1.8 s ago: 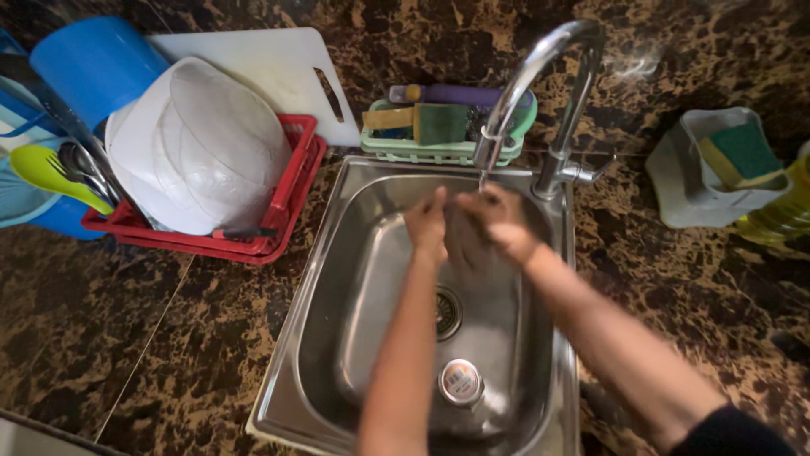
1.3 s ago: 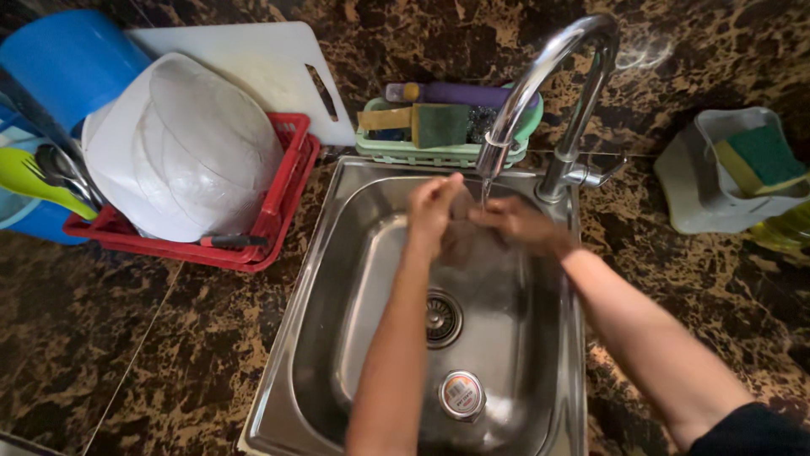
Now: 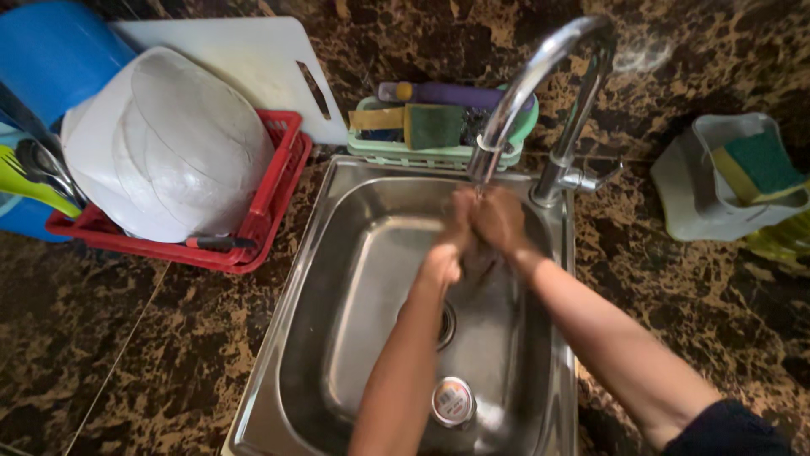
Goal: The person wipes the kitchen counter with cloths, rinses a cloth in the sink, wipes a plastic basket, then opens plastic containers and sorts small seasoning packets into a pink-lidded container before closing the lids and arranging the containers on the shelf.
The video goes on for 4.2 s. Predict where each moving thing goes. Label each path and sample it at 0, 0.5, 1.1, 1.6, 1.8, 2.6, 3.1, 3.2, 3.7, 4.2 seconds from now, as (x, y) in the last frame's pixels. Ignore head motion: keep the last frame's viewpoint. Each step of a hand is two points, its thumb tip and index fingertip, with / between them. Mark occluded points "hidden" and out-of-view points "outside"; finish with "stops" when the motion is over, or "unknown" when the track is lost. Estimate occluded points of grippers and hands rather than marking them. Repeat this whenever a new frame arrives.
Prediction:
grey-brown cloth: (478, 251) (466, 236) (466, 244) (474, 219) (477, 214) (469, 222) (485, 225) (483, 222) (474, 221) (450, 206)
chrome faucet lever: (605, 179) (605, 179) (605, 179) (605, 179) (605, 179) (605, 179) (605, 179) (579, 162) (579, 170) (579, 170)
left hand: (450, 193)/(461, 213) (428, 193)/(446, 200) (448, 213)/(469, 219) (479, 189)/(483, 179) (485, 182)/(488, 164) (444, 177)/(457, 189) (480, 189)/(481, 193) (470, 184)/(473, 193) (472, 194)/(476, 196) (466, 205)/(475, 180)
right hand: (459, 196)/(469, 206) (477, 209)/(470, 207) (460, 191)/(474, 205) (471, 199)/(455, 200) (461, 220)/(452, 213) (461, 243)/(467, 228) (543, 173)/(550, 159) (577, 167)/(607, 150) (499, 183)/(532, 168) (446, 239)/(439, 227)

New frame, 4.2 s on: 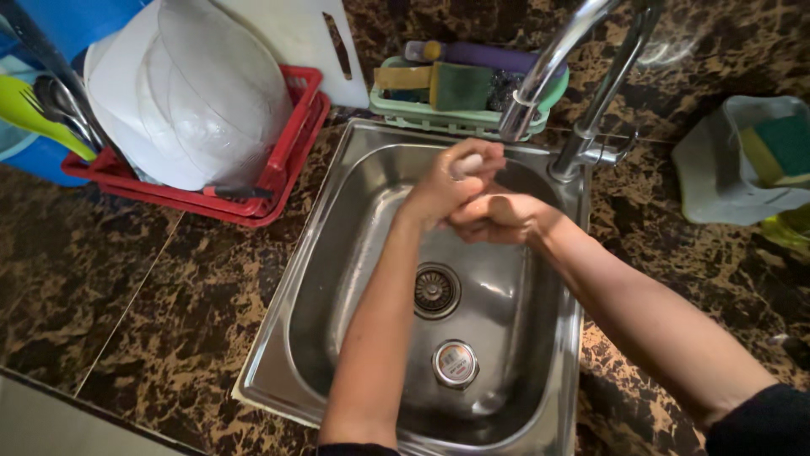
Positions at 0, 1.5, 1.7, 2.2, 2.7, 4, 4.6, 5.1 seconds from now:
grey-brown cloth: (468, 177) (471, 194) (463, 192) (475, 189) (472, 200) hidden hidden hidden
left hand: (486, 178)/(498, 150) (483, 140)/(492, 157) (475, 129)/(485, 149) (466, 115)/(474, 151) (454, 140)/(459, 153) unknown
right hand: (461, 214)/(454, 200) (453, 229)/(453, 223) (448, 224)/(458, 220) (451, 201)/(456, 194) (446, 197)/(451, 186) unknown

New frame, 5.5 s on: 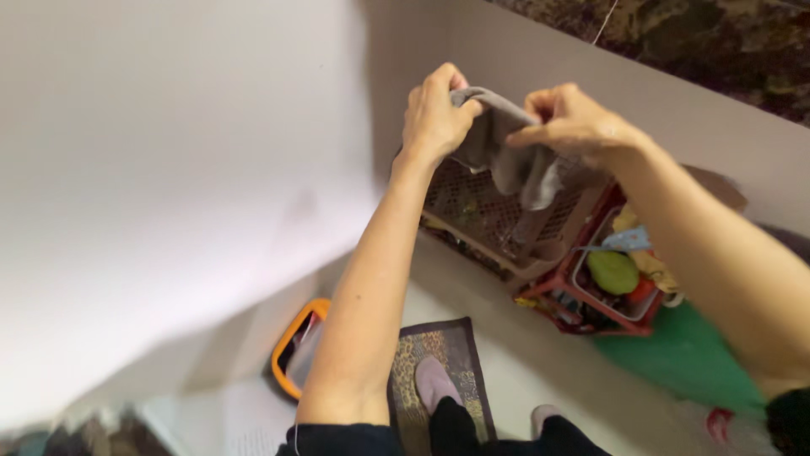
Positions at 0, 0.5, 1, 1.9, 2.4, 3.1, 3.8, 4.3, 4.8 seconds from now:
grey-brown cloth: (509, 146) (459, 170) (431, 133) (417, 143) (418, 149) (479, 144) (555, 185) (564, 213) (545, 226)
left hand: (478, 102)/(460, 92) (447, 122)/(451, 111) (413, 138)/(409, 112) (399, 172)/(393, 154) (402, 167)/(391, 154) (439, 165)/(424, 153) (449, 180)/(434, 164) (486, 186)/(474, 168) (485, 189)/(472, 174)
right hand: (511, 139)/(534, 132) (468, 178)/(453, 163) (437, 134)/(430, 129) (413, 155)/(420, 154) (408, 165)/(413, 160) (480, 151)/(481, 142) (539, 196)/(562, 187) (569, 216)/(576, 210) (551, 242)/(553, 240)

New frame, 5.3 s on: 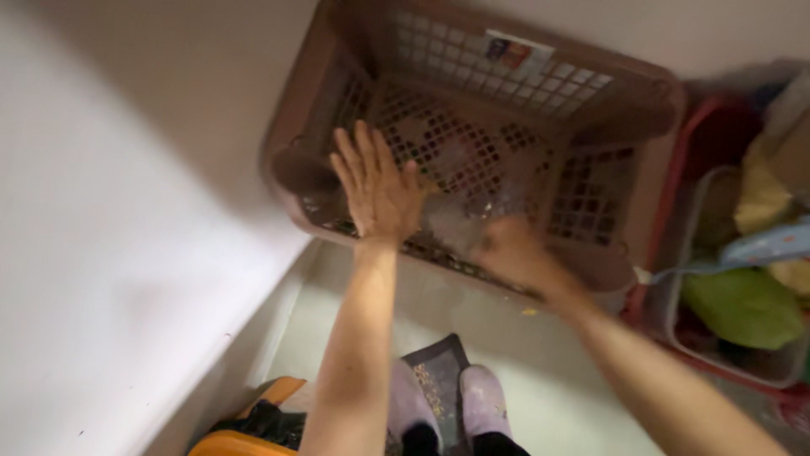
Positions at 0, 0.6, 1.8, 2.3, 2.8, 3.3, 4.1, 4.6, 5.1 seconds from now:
grey-brown cloth: (458, 225) (373, 211) (372, 125) (395, 74) (474, 103) (433, 145) (469, 157) (430, 216) (424, 220)
left hand: (412, 161)/(370, 127) (326, 144)/(275, 110) (348, 179)/(331, 134) (358, 183)/(345, 138) (391, 162)/(378, 122) (398, 184)/(393, 134) (401, 174)/(395, 133) (392, 208)/(379, 173) (373, 211)/(362, 175)
right hand: (477, 253)/(486, 252) (345, 237)/(339, 196) (365, 161)/(362, 132) (394, 105)/(393, 76) (458, 111)/(470, 87) (447, 166)/(445, 142) (455, 192)/(450, 169) (442, 240)/(435, 228) (438, 244)/(426, 236)

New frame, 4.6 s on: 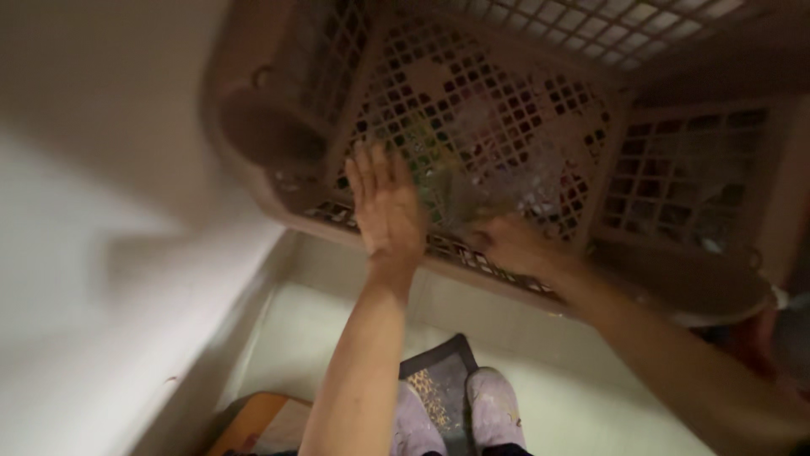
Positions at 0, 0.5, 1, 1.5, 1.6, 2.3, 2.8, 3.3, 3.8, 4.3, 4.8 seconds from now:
grey-brown cloth: (456, 205) (448, 210) (513, 191) (573, 156) (571, 147) (561, 158) (498, 139) (419, 106) (416, 219) (448, 280) (696, 229)
left hand: (408, 191)/(391, 141) (381, 194)/(367, 141) (403, 159)/(389, 117) (481, 199)/(483, 153) (482, 195)/(491, 145) (479, 208)/(488, 146) (471, 190)/(465, 143) (392, 171)/(379, 126) (378, 188)/(354, 129) (396, 166)/(349, 111) (537, 213)/(510, 148)
right hand: (472, 237)/(461, 221) (466, 242)/(450, 231) (526, 232)/(508, 217) (573, 195)/(591, 168) (561, 189)/(574, 159) (546, 209)/(547, 208) (486, 177)/(494, 144) (391, 212)/(383, 183) (423, 232)/(404, 217) (494, 320)/(475, 301) (699, 256)/(715, 223)

